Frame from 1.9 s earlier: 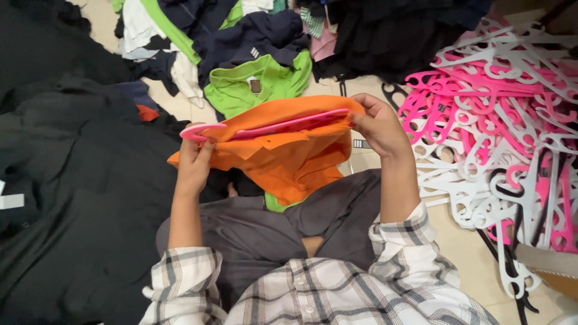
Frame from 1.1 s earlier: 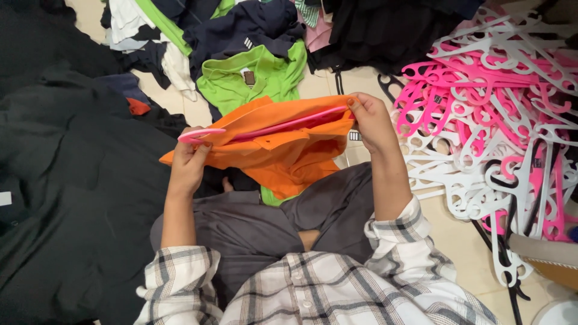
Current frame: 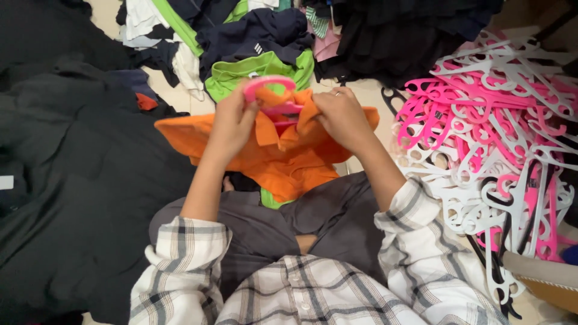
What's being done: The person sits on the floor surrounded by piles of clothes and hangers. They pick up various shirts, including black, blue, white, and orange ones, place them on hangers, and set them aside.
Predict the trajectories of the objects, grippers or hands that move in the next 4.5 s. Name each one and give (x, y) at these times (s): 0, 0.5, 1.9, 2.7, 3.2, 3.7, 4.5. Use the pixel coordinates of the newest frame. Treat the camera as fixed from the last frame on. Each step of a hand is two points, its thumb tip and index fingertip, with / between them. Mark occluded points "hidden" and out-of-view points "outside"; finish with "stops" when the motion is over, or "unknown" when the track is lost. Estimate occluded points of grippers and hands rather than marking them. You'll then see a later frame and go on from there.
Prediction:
orange polo shirt: (282, 158) (293, 145) (35, 238) (37, 209) (75, 203) (28, 211) (80, 230)
pink plastic hanger: (275, 104) (325, 77) outside outside stops
left hand: (256, 106)/(262, 86) (196, 108)/(212, 90) outside (53, 281)/(48, 276) (143, 235)/(130, 229) (85, 235)/(42, 236) (21, 247)/outside
right hand: (317, 117)/(317, 106) (386, 85)/(378, 72) (35, 199)/outside (127, 195)/(97, 180) (199, 164)/(201, 156) (169, 125)/(168, 127) (143, 235)/(132, 222)

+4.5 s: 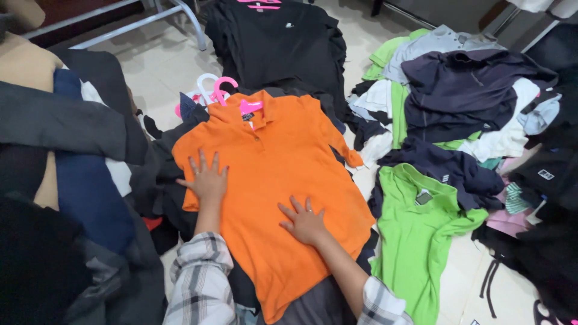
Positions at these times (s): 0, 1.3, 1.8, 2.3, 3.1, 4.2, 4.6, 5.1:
orange polo shirt: (269, 190) (432, 255) stops
left hand: (226, 165)/(217, 152) (266, 155)/(252, 137) (416, 258)/(416, 231) (381, 295)/(389, 278) (449, 324)/(469, 313) outside stops
right hand: (282, 222)/(281, 207) (290, 214)/(288, 197) (427, 255)/(437, 238) (403, 313)/(415, 290) outside outside outside outside

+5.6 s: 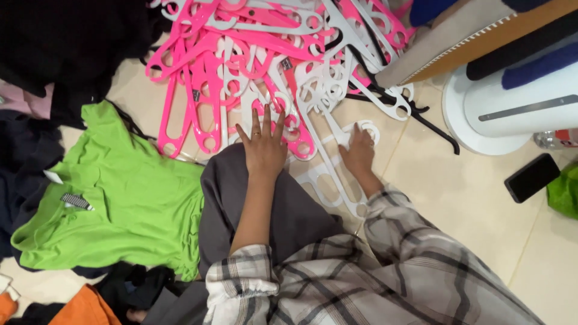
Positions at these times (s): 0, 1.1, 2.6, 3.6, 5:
lime green polo shirt: (117, 203) (117, 203) (102, 238) (78, 299) (87, 301)
white plastic hanger: (336, 155) (339, 133) (37, 216) outside outside
left hand: (283, 143)/(281, 113) (233, 146)/(222, 125) outside outside outside
right hand: (341, 147)/(356, 124) (349, 143)/(351, 134) (58, 196)/(50, 190) outside (51, 192)/(33, 197)

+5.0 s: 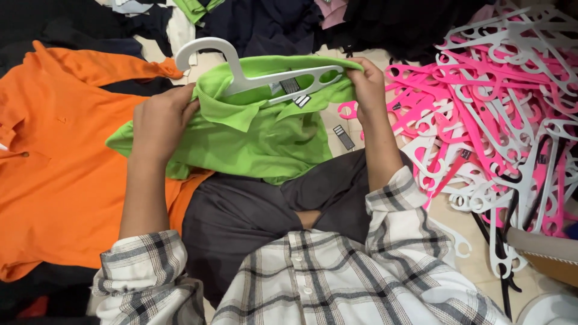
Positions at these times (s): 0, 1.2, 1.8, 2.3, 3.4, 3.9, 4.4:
lime green polo shirt: (253, 131) (277, 137) (278, 135) (262, 135) (106, 179) outside (64, 154)
white plastic hanger: (248, 81) (284, 88) (296, 83) (284, 63) (30, 113) outside outside
left hand: (195, 104)/(195, 86) (242, 107)/(236, 107) (228, 116)/(219, 59) (232, 112)/(225, 106) (22, 187)/outside outside outside
right hand: (351, 71)/(343, 63) (331, 60)/(325, 35) (359, 85)/(357, 84) (328, 46)/(326, 28) (37, 79)/(47, 45) outside (117, 201)/(103, 187)

